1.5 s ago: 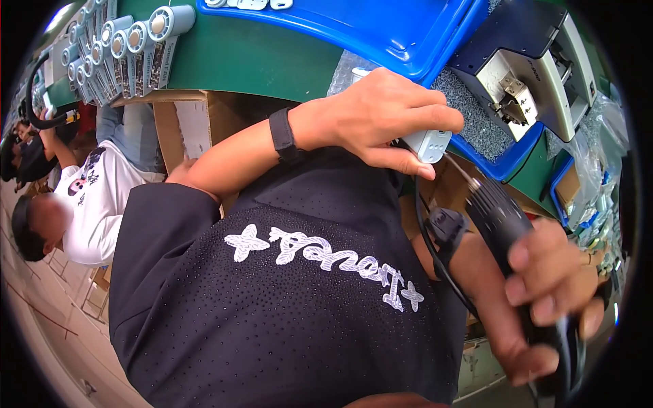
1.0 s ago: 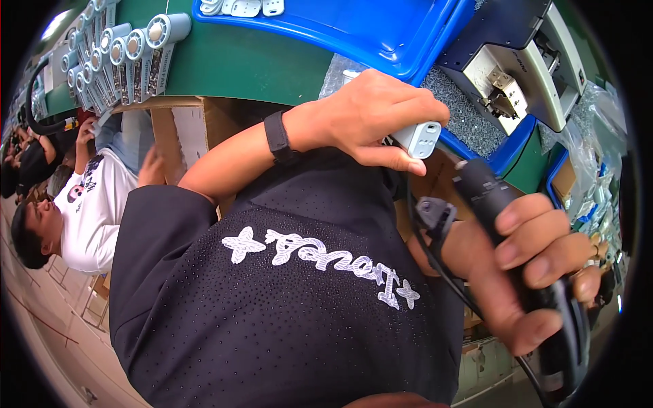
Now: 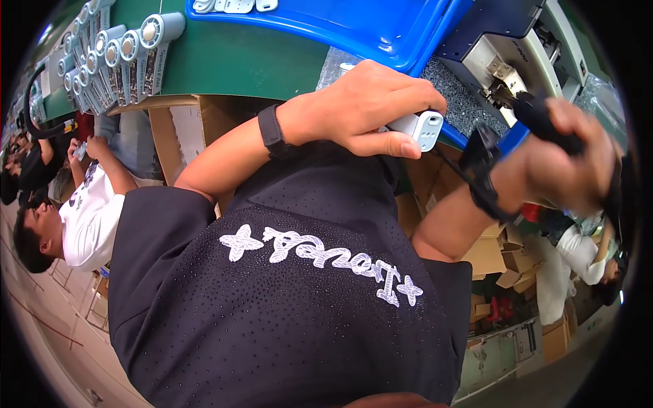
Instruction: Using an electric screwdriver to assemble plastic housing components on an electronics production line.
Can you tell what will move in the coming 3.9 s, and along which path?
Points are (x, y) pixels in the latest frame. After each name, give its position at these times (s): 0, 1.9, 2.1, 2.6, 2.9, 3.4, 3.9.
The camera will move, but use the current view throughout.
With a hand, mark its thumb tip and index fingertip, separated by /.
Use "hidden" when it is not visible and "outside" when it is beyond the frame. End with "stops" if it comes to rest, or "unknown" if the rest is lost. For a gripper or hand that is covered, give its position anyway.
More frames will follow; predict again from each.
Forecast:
black electric screwdriver: (571, 143) outside outside (474, 129) (470, 135) (581, 147) (575, 159)
light blue handheld fan body: (155, 47) (162, 51) (154, 75) (383, 125) (389, 123) (390, 117) (399, 116)
pale blue plastic end cap: hidden outside (357, 5) (413, 141) (413, 135) (415, 126) (422, 125)
left hand: (419, 161)/(436, 112) (161, 75)/(136, 76) (156, 88)/(137, 72) (414, 181)/(424, 128) (420, 165)/(428, 115) (415, 162)/(431, 115) (418, 168)/(432, 111)
right hand: (606, 168)/(603, 133) outside (361, 1)/outside (413, 135)/(453, 96) (413, 130)/(451, 111) (594, 126)/(599, 123) (587, 133)/(595, 128)

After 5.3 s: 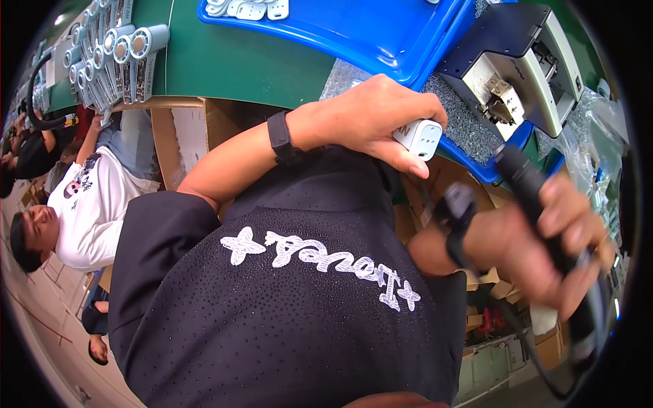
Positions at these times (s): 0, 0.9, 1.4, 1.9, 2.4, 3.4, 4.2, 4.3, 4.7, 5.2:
black electric screwdriver: (556, 233) (534, 238) (530, 240) (467, 168) outside (544, 209) (536, 240) (532, 238) (534, 247) (577, 198)
light blue handheld fan body: (405, 131) (403, 135) (340, 72) hidden hidden hidden hidden hidden hidden hidden
light blue handheld fan body: (145, 58) (145, 58) (145, 58) (143, 56) (142, 54) (396, 128) (405, 132) stops
pale blue plastic end cap: (426, 140) (428, 144) (381, 77) hidden hidden hidden hidden hidden hidden hidden
left hand: (417, 182)/(433, 128) (416, 187)/(434, 130) (385, 87)/(381, 36) unknown
right hand: (586, 258)/(600, 224) (556, 325)/(597, 261) (543, 262)/(568, 230) (434, 126)/(479, 122) outside (550, 192)/(563, 157) (527, 375)/(598, 280) (526, 370)/(597, 274) (536, 365)/(592, 285) (608, 214)/(606, 170)

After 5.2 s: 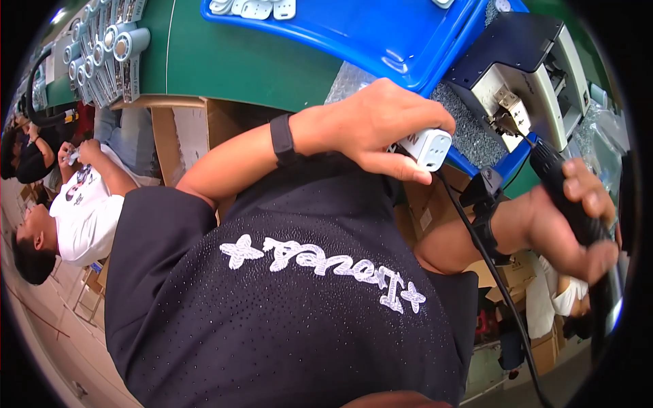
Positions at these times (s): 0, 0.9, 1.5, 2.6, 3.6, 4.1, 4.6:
black electric screwdriver: (580, 214) (543, 245) (570, 116) (473, 57) (555, 235) (530, 289) (523, 281)
light blue handheld fan body: (130, 59) (130, 59) (130, 59) (146, 67) (410, 141) stops
pale blue plastic end cap: hidden hidden hidden (396, 64) (425, 153) (436, 158) (438, 156)
right hand: (609, 232)/(609, 188) (545, 366)/(604, 274) (545, 63)/(566, 51) (408, 58)/(434, 28) (551, 197)/(572, 179) (535, 377)/(588, 310) (508, 407)/(585, 328)

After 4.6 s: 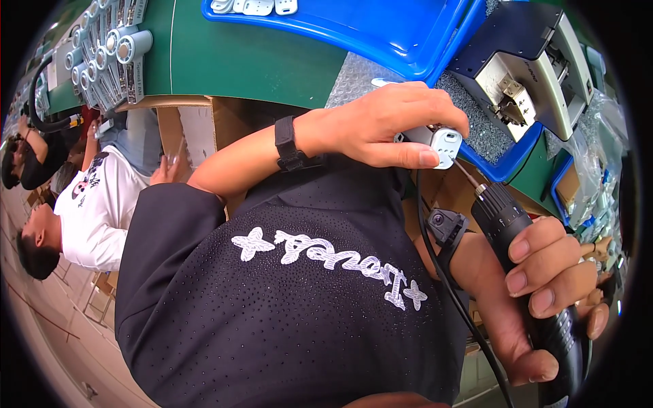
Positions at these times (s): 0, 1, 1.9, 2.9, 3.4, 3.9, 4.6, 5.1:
black electric screwdriver: (531, 275) (574, 181) (539, 289) outside (474, 80) (489, 155) (582, 189) (555, 246)
light blue handheld fan body: (418, 135) (428, 138) (367, 82) hidden hidden hidden hidden hidden
light blue handheld fan body: (132, 62) (132, 62) (132, 62) (135, 73) (225, 71) (406, 131) (420, 127) (424, 130)
pale blue plastic end cap: (445, 147) (452, 147) (426, 145) hidden hidden hidden hidden hidden
pale blue plastic end cap: hidden hidden outside outside (390, 79) (430, 142) (440, 139) (449, 139)
left hand: (434, 165)/(460, 133) (438, 177)/(469, 130) (408, 175)/(448, 121) (149, 76)/(122, 82) (229, 78)/(208, 30) (433, 162)/(453, 123) (436, 153)/(448, 126) (443, 159)/(454, 127)
right hand: (513, 405)/(592, 325) (596, 207)/(603, 169) (535, 369)/(601, 292) outside (416, 71)/(443, 30) (429, 146)/(480, 115) (602, 213)/(607, 166) (556, 363)/(614, 263)

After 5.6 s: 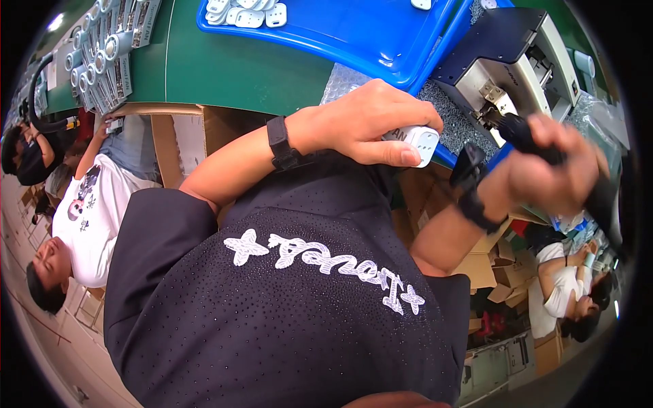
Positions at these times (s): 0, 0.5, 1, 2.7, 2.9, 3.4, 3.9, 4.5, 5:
black electric screwdriver: (566, 168) (542, 250) (551, 193) outside outside (433, 56) (459, 131) (547, 240) (525, 257)
light blue handheld fan body: (118, 60) (118, 60) (118, 60) (118, 60) (118, 60) (146, 60) (376, 145) (402, 137) (402, 136)
pale blue plastic end cap: (421, 3) (421, 3) (421, 3) hidden hidden (389, 89) (402, 160) (419, 146) (425, 147)
right hand: (575, 163)/(599, 159) (568, 354)/(598, 278) (583, 222)/(580, 170) outside outside (369, 72)/(415, 25) (411, 138)/(462, 104) (571, 311)/(587, 226) (513, 382)/(587, 271)

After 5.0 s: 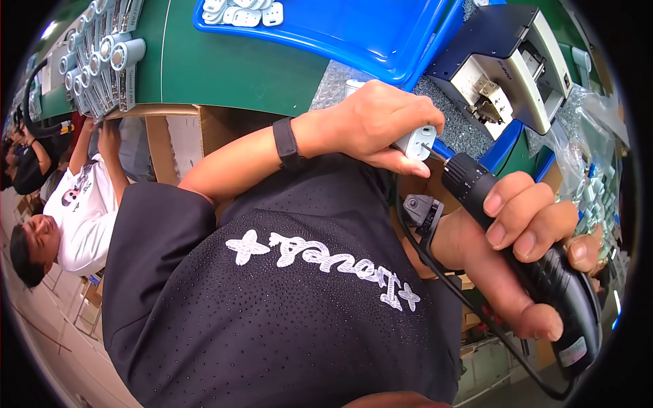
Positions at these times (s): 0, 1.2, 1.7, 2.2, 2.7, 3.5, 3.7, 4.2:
black electric screwdriver: (525, 245) (550, 173) (521, 251) (525, 229) (528, 193) (525, 190) (524, 196) (500, 259)
left hand: (422, 177)/(436, 125) (422, 166)/(440, 125) (423, 156)/(442, 129) (418, 158)/(438, 128) (418, 159)/(437, 132) (412, 157)/(436, 131) unknown
right hand: (521, 367)/(586, 255) (583, 220)/(574, 152) (526, 357)/(570, 264) (553, 338)/(585, 231) (593, 276)/(602, 191) (596, 268)/(590, 195) (591, 283)/(593, 202) (520, 376)/(565, 298)

